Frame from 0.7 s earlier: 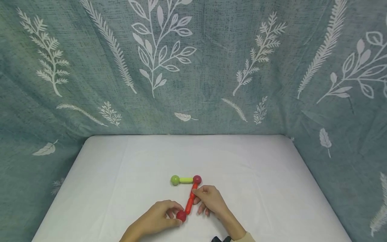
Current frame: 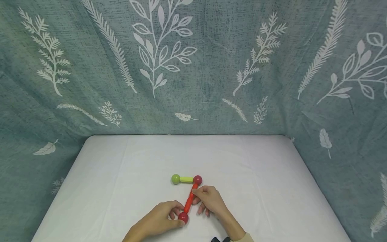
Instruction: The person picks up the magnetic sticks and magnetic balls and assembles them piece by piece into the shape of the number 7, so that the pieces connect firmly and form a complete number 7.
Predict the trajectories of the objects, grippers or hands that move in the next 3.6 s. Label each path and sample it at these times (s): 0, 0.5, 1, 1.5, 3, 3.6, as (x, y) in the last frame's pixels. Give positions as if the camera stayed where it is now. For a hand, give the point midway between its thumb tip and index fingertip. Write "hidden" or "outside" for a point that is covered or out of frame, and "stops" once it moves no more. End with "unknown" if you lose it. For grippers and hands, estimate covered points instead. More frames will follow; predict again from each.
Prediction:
red magnetic ball: (183, 218) (183, 218) (183, 218) (183, 218) (193, 192) (192, 192)
green and red magnetic stick-and-ball assembly: (195, 186) (195, 186) (195, 185) (195, 186) (198, 165) (198, 165)
left hand: (190, 213) (186, 194) (183, 174) (182, 176) (186, 157) (186, 157)
right hand: (198, 191) (198, 190) (198, 190) (198, 190) (203, 170) (203, 169)

